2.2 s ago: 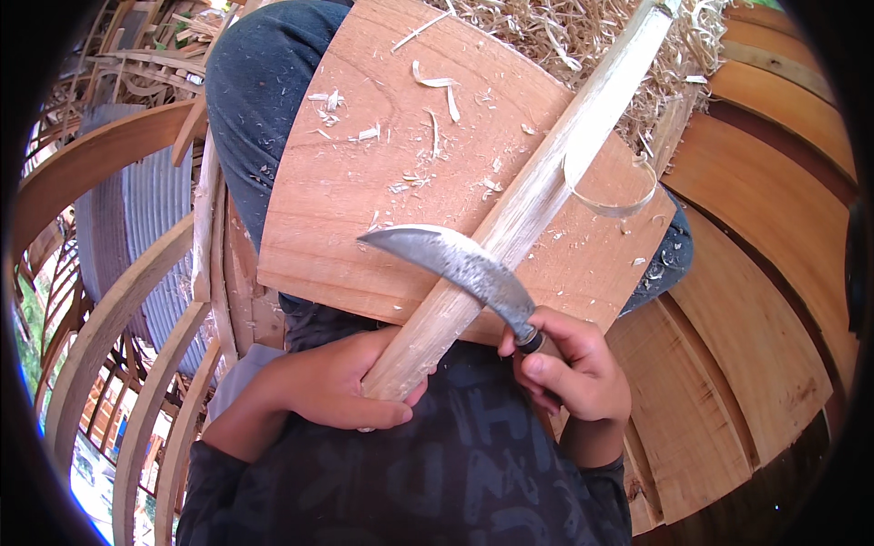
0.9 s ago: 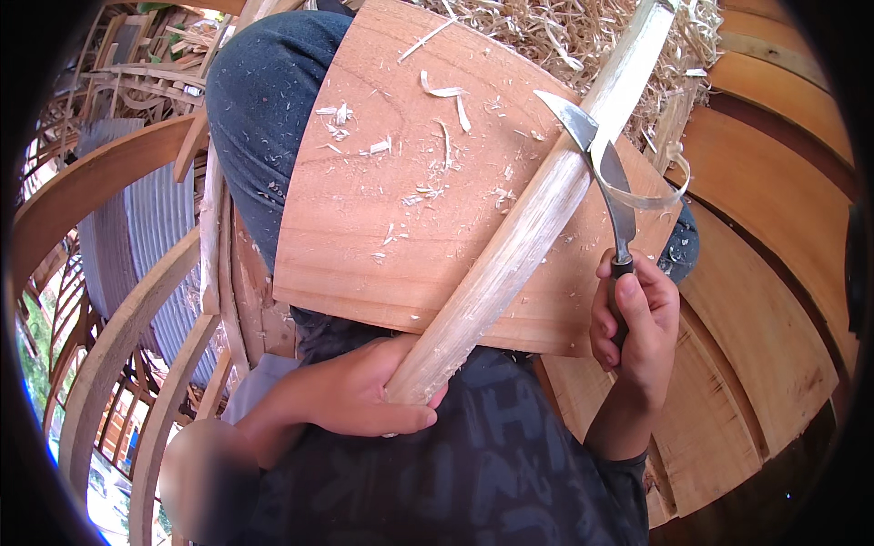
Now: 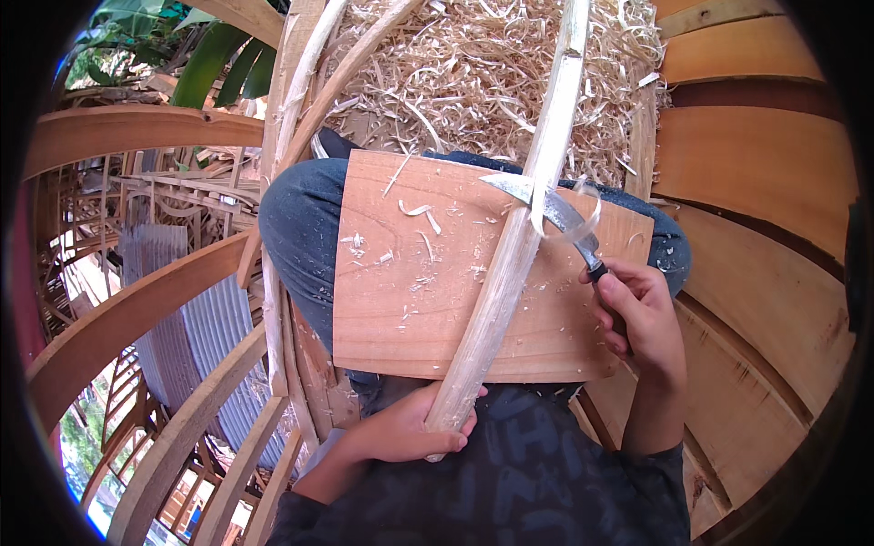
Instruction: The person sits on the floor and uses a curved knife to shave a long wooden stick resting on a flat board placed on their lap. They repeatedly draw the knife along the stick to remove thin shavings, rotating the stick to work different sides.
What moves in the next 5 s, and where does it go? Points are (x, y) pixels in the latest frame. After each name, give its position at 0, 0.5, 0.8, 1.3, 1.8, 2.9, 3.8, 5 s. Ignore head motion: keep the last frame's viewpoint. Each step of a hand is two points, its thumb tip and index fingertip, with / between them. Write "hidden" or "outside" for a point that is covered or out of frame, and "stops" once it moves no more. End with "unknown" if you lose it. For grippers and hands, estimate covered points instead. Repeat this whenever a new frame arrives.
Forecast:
curved knife: (567, 220) (494, 296) (490, 294) (483, 312) (638, 202) (588, 258) (551, 191) (545, 197)
long pale shaved wooden stick: (544, 167) (534, 172) (537, 169) (544, 171) (548, 154) (582, 153) (553, 113) hidden
left hand: (462, 449)/(481, 396) (459, 446)/(476, 395) (458, 444)/(476, 395) (461, 447)/(481, 396) (465, 446)/(479, 397) (515, 444)/(508, 396) (471, 435)/(475, 372) unknown
right hand: (591, 290)/(574, 292) (561, 307)/(544, 310) (568, 299)/(549, 310) (576, 286)/(561, 298) (614, 276)/(619, 277) (587, 282)/(592, 297) (544, 207)/(593, 232) (569, 187)/(608, 215)

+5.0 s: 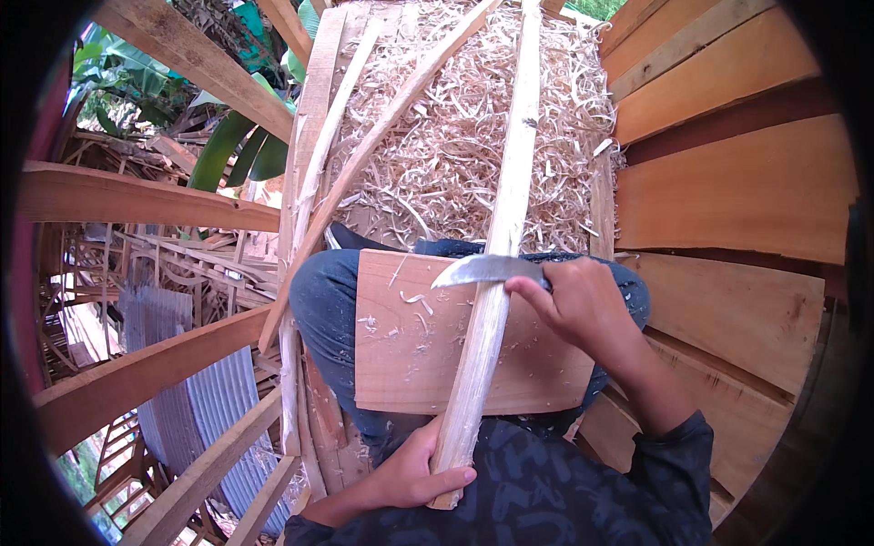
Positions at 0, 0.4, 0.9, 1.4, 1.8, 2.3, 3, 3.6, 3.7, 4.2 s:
curved knife: (508, 269) (544, 189) (542, 162) (514, 217) (547, 147) (527, 175) (495, 188) (523, 154) (516, 157) (517, 157)
long pale shaved wooden stick: hidden (506, 230) (502, 217) (497, 195) (497, 202) (496, 215) (487, 207) (479, 195) (474, 192) (458, 192)
right hand: (523, 259)/(563, 274) (539, 217)/(575, 240) (550, 170)/(587, 204) (521, 218)/(559, 242) (556, 159)/(588, 193) (525, 185)/(567, 206) (513, 180)/(549, 204) (555, 189)/(549, 193) (546, 198)/(540, 198) (542, 191)/(536, 199)

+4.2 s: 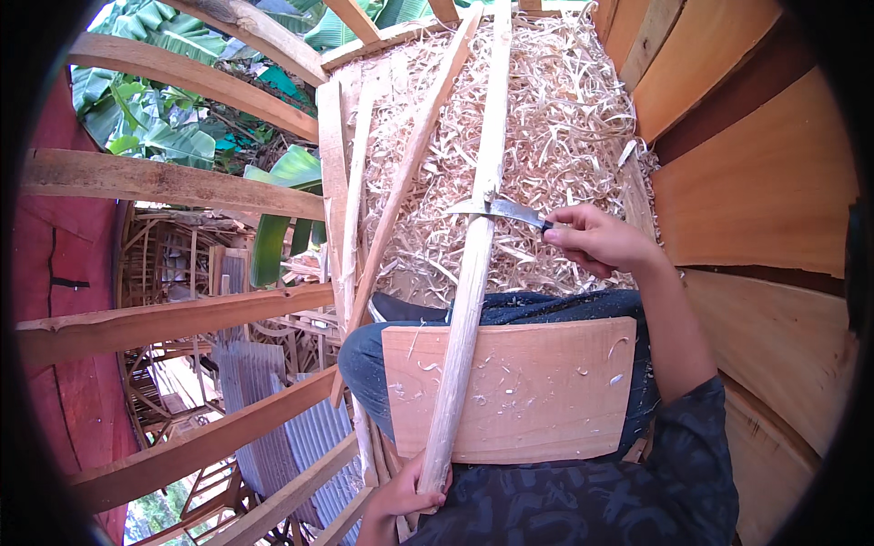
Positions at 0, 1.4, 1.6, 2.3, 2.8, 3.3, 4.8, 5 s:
curved knife: (512, 212) (507, 210) (504, 210) (515, 189) (520, 244) (659, 201) (549, 432) (600, 358)
long pale shaved wooden stick: (477, 248) (472, 243) (472, 243) (472, 244) (484, 234) (478, 289) (518, 342) (517, 356)
left hand: (444, 499)/(448, 472) (429, 495)/(441, 469) (428, 496)/(442, 470) (430, 490)/(447, 461) (462, 482)/(456, 443) (485, 463)/(454, 429) (526, 487)/(507, 442) (523, 508)/(510, 457)
right hand: (544, 243)/(543, 250) (531, 252)/(534, 243) (533, 250)/(540, 237) (537, 232)/(542, 221) (545, 267)/(556, 258) (645, 236)/(634, 232) (543, 448)/(567, 437) (600, 380)/(622, 391)

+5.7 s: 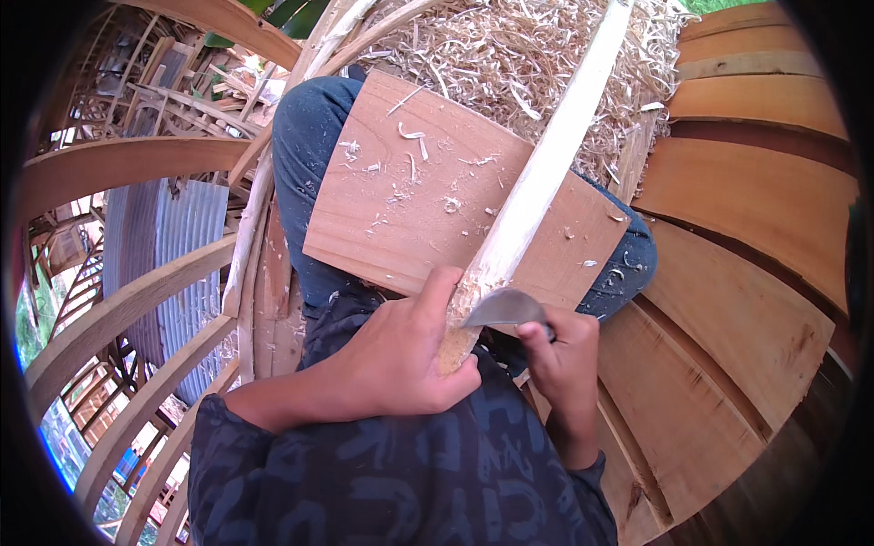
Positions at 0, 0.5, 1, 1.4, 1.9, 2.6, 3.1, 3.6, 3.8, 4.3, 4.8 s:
curved knife: (519, 307) (626, 256) (593, 251) (550, 262) (475, 275) (563, 188) (452, 257) (522, 211) (526, 204) (556, 207) (611, 207)
long pale shaved wooden stick: (546, 167) (531, 178) (526, 178) (492, 176) (494, 172) (490, 184) (502, 175) (499, 174) (497, 170) (498, 181) (490, 191)
left hand: (469, 362)/(469, 287) (454, 364)/(439, 280) (457, 361)/(431, 265) (433, 329)/(407, 234) (425, 338)/(396, 273) (425, 346)/(396, 282) (420, 349)/(394, 286) (425, 338)/(397, 279) (427, 331)/(397, 274) (427, 344)/(399, 281) (423, 348)/(405, 276)
right hand: (509, 321)/(532, 332) (610, 275)/(603, 305) (582, 272)/(581, 305) (536, 283)/(544, 302) (469, 293)/(493, 301) (546, 217)/(566, 255) (452, 274)/(506, 292) (512, 234)/(558, 269) (516, 223)/(564, 257) (548, 219)/(579, 268) (607, 226)/(612, 279)

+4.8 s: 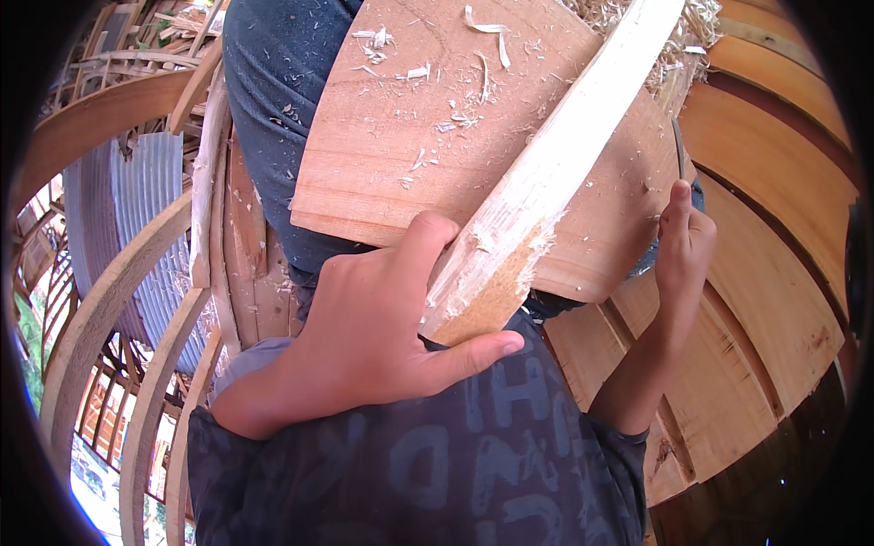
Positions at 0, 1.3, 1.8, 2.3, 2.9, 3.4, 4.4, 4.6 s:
curved knife: (680, 157) (513, 257) (577, 226) (574, 243) (575, 224) (576, 224) (572, 216) (573, 213)
long pale shaved wooden stick: (580, 126) (577, 151) (568, 152) (577, 140) (586, 135) stops
left hand: (487, 343)/(451, 241) (503, 365)/(500, 268) (504, 370)/(498, 268) (496, 373)/(489, 276) (493, 366)/(495, 278) (494, 366)/(495, 281) (503, 359)/(503, 270) (502, 354)/(504, 266)
right hand: (678, 180)/(668, 234) (551, 302)/(549, 325) (600, 264)/(589, 309) (602, 279)/(601, 311) (603, 263)/(598, 298) (608, 252)/(604, 296) (609, 245)/(608, 293) (601, 251)/(602, 295)

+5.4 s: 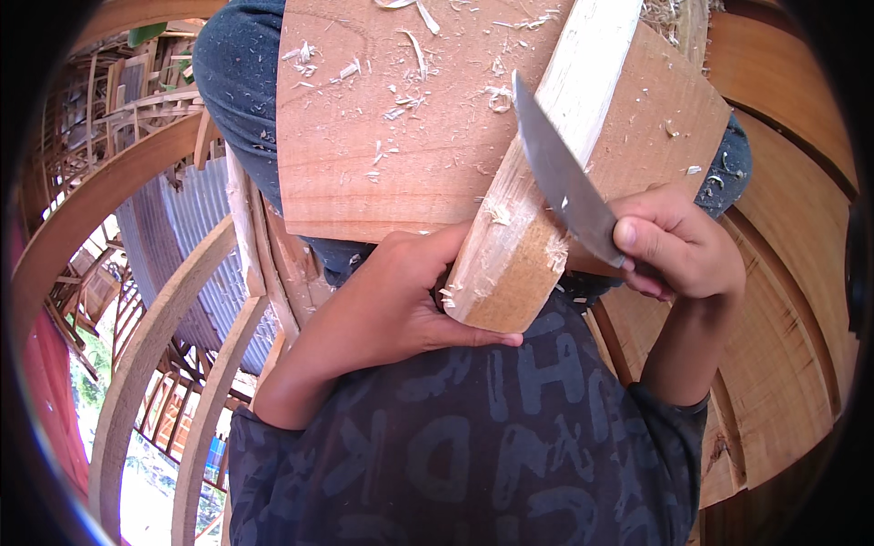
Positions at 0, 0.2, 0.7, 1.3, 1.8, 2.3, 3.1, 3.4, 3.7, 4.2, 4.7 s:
curved knife: (574, 194) (593, 177) (535, 228) (605, 173) (609, 173) (582, 195) (633, 167) (623, 163) (619, 166) (662, 162) (606, 165)
long pale shaved wooden stick: (575, 98) (581, 82) (566, 104) (562, 95) (567, 100) (582, 80) (575, 98) (565, 103) (566, 101) (566, 96) (568, 79)
left hand: (514, 344)/(512, 244) (516, 341)/(510, 239) (507, 346)/(506, 249) (512, 343)/(512, 237) (508, 345)/(510, 247) (507, 344)/(507, 242) (511, 347)/(506, 258) (510, 344)/(509, 249) (512, 347)/(509, 254) (497, 344)/(485, 241) (477, 224)/(512, 182)
right hand: (609, 220)/(631, 274) (630, 222)/(638, 279) (608, 227)/(626, 280) (635, 215)/(639, 272) (625, 228)/(632, 279) (613, 237)/(623, 290) (647, 211)/(647, 280) (635, 217)/(642, 279) (636, 227)/(642, 286) (672, 198)/(665, 260) (581, 226)/(561, 217)

